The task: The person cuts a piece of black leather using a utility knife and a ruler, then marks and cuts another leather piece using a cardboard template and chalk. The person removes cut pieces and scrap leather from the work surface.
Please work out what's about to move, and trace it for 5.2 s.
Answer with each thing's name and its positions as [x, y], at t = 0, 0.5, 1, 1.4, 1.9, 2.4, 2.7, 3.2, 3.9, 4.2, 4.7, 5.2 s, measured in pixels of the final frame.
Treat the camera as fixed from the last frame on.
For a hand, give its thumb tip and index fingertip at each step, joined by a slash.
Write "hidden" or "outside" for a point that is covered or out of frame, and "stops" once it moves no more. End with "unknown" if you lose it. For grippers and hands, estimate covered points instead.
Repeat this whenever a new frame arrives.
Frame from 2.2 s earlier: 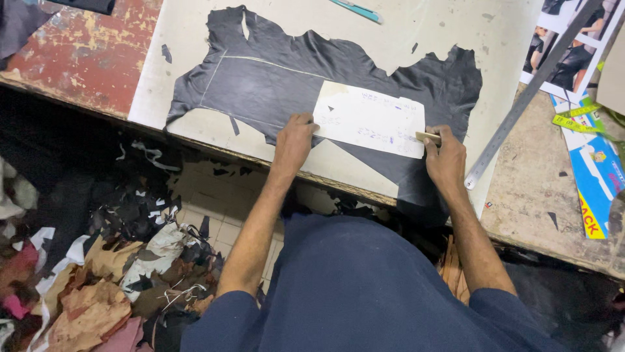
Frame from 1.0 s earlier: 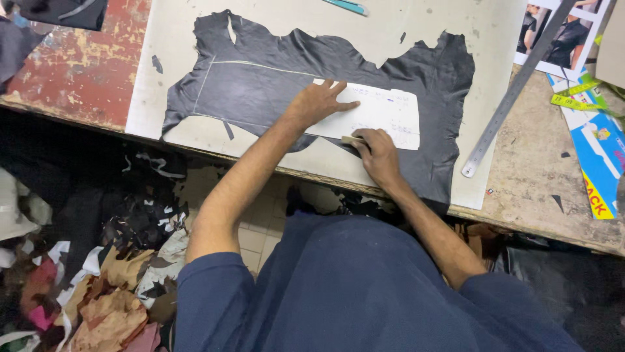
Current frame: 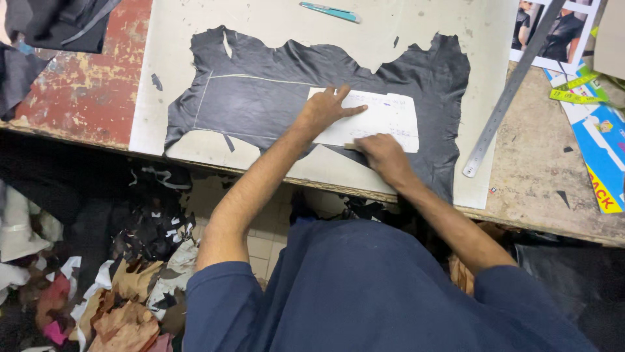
pale yellow chalk: [352, 146] [416, 143] [414, 143] [415, 141] [415, 141] [428, 138] [423, 141] [417, 92] [409, 89] [404, 89] [383, 87] [363, 85]
left hand: [332, 105]/[369, 106] [325, 133]/[325, 116] [315, 137]/[309, 122] [322, 138]/[312, 123] [314, 134]/[312, 124] [363, 140]/[344, 99] [371, 143]/[365, 100] stops
right hand: [363, 150]/[357, 143] [421, 145]/[425, 141] [417, 146]/[422, 141] [418, 144]/[422, 139] [419, 144]/[423, 139] [430, 141]/[437, 137] [421, 147]/[431, 132] [414, 99]/[423, 78] [415, 92]/[415, 82] [411, 91]/[410, 82] [393, 88]/[390, 79] [376, 87]/[371, 79]

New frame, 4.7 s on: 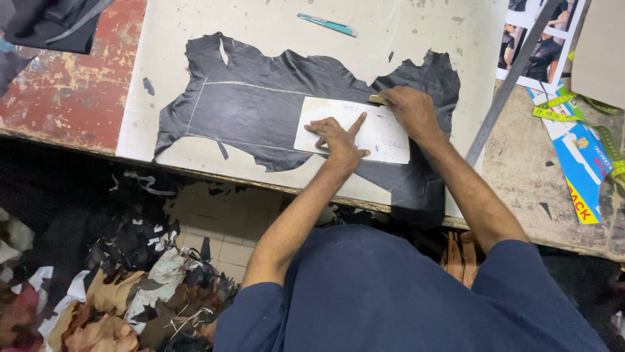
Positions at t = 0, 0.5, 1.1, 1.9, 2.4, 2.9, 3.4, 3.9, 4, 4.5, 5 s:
black leather hide: [297, 110] [297, 110] [297, 110] [297, 110] [297, 110] [297, 110] [297, 110] [305, 118] [296, 119] [267, 119] [280, 106]
white cardboard template: [353, 129] [353, 129] [353, 129] [352, 129] [343, 145] [483, 82] [585, 67] stops
pale yellow chalk: [377, 100] [358, 98] [328, 95] [396, 151] [385, 181] [503, 138] [515, 160] stops
teal utility knife: [328, 24] [328, 24] [328, 24] [328, 24] [328, 24] [328, 24] [328, 24] [328, 24] [328, 24] [320, 17] [239, 121]
left hand: [367, 155]/[362, 113] [368, 154]/[362, 113] [369, 154]/[352, 122] [331, 152]/[314, 125] [337, 173]/[323, 149] [348, 207]/[351, 191] [349, 215]/[350, 202] [178, 124]/[144, 126] [171, 123]/[142, 127] [171, 125]/[162, 132] [176, 128]/[169, 135]
right hand: [387, 101]/[384, 93] [370, 99]/[365, 91] [339, 96]/[334, 90] [395, 153]/[398, 147] [388, 182]/[387, 180] [500, 140]/[500, 137] [523, 158]/[543, 151] [360, 83]/[352, 62] [334, 53]/[325, 27] [322, 26]/[322, 16] [243, 130]/[235, 120]

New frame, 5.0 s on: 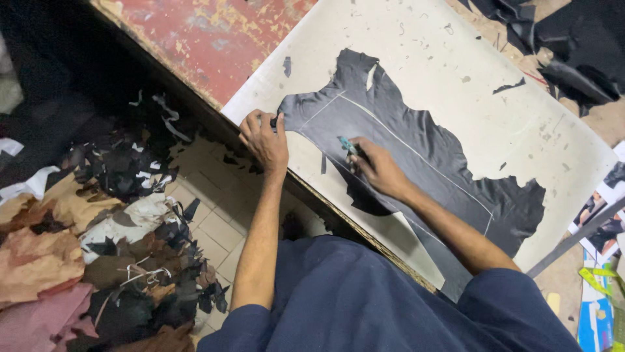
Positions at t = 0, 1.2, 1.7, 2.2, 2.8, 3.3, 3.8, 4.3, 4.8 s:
black leather hide: [410, 166] [421, 180] stops
teal utility knife: [350, 148] [554, 323] [485, 262] [452, 222] [449, 222] [449, 224] [467, 231] [469, 229] [487, 219]
long steel ruler: [588, 227] [594, 259] [429, 178] [382, 186] [377, 185] [376, 184] [383, 187] stops
left hand: [283, 116]/[273, 117] [423, 280]/[429, 275] [397, 220]/[383, 206] [373, 173]/[346, 152] [368, 169]/[336, 148] [369, 169]/[336, 147] [340, 156]/[337, 141] [359, 166]/[340, 147] [356, 161]/[338, 148]
right hand: [352, 158]/[348, 145] [537, 309]/[534, 310] [477, 267]/[472, 265] [448, 231]/[445, 224] [447, 233]/[442, 223] [446, 234]/[444, 228] [458, 241]/[458, 237] [461, 238]/[462, 235] [489, 230]/[489, 221]

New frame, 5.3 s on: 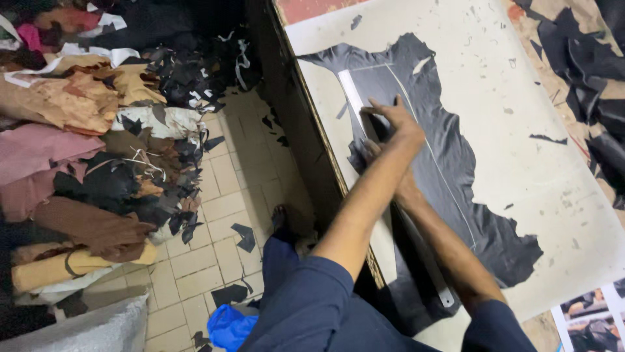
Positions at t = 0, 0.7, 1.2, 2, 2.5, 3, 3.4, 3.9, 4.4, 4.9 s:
black leather hide: [435, 171] [435, 171] [435, 171] [435, 171] [435, 171] [435, 171] [435, 171] [435, 171] [435, 171] [399, 148]
teal utility knife: [369, 149] [349, 87] [357, 115] [402, 200] [425, 247] [448, 298] [439, 278] [465, 267] [587, 269] [364, 85]
long steel ruler: [391, 191] [391, 191] [391, 191] [391, 191] [391, 191] [391, 191] [381, 162] [386, 167] [538, 163] [549, 183]
small black leather scrap: hidden hidden hidden [376, 183] [376, 183] [376, 183] [376, 183] [379, 172] [281, 113] hidden
left hand: [395, 128]/[396, 90] [396, 133]/[402, 100] [382, 128]/[397, 90] [383, 150]/[370, 102] unknown
right hand: [372, 161]/[371, 147] [350, 82]/[347, 69] [359, 116]/[354, 106] [395, 201]/[392, 189] [420, 250]/[415, 234] [451, 308]/[440, 286] [435, 289]/[447, 273] [450, 265]/[448, 265] [570, 265]/[588, 263] [367, 90]/[364, 83]

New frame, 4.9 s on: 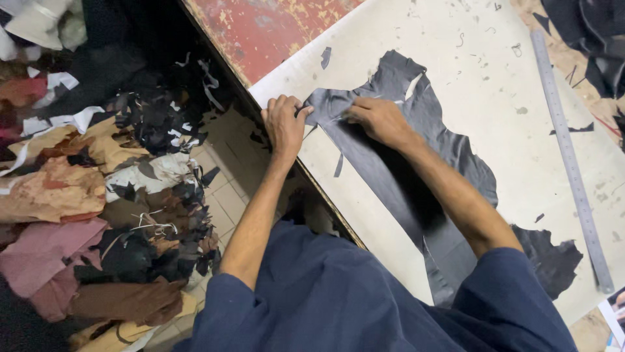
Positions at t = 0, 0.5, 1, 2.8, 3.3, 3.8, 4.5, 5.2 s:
black leather hide: [405, 181] [413, 191] [418, 191] [421, 194] [421, 194] [421, 194] [421, 194] [441, 224]
teal utility knife: [350, 117] [376, 110] [441, 89] [414, 127] [442, 165] [463, 199] [452, 284] [485, 339]
left hand: [312, 108]/[300, 107] [313, 119]/[303, 121] [308, 117]/[299, 117] unknown
right hand: [354, 122]/[348, 116] [344, 139]/[334, 132] [405, 110]/[396, 106] [410, 130]/[410, 120] [435, 166]/[436, 156] [458, 203]/[457, 191] [444, 283]/[459, 273] [481, 330]/[490, 327]

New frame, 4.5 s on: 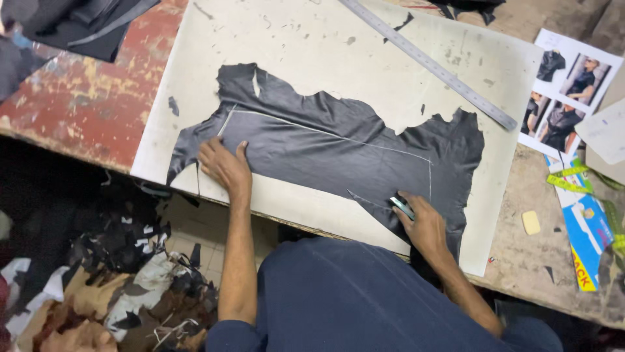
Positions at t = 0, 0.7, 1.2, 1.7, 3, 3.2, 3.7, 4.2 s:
black leather hide: [332, 152] [362, 166] [356, 163] [362, 168] stops
teal utility knife: [402, 206] [456, 231] [396, 226] [405, 233] [443, 255] [439, 214] [432, 184] [430, 212]
left hand: [243, 145]/[217, 140] [348, 164]/[338, 164] [323, 171]/[332, 160] [324, 187]/[330, 167] [405, 209]/[417, 187] [404, 210]/[417, 185] [408, 214]/[420, 181] [407, 219]/[420, 184]
right hand: [396, 210]/[402, 194] [449, 225]/[454, 218] [410, 235]/[400, 210] [417, 242]/[414, 216] [436, 260]/[449, 248] [434, 216]/[444, 204] [428, 191]/[434, 178] [426, 216]/[431, 202]

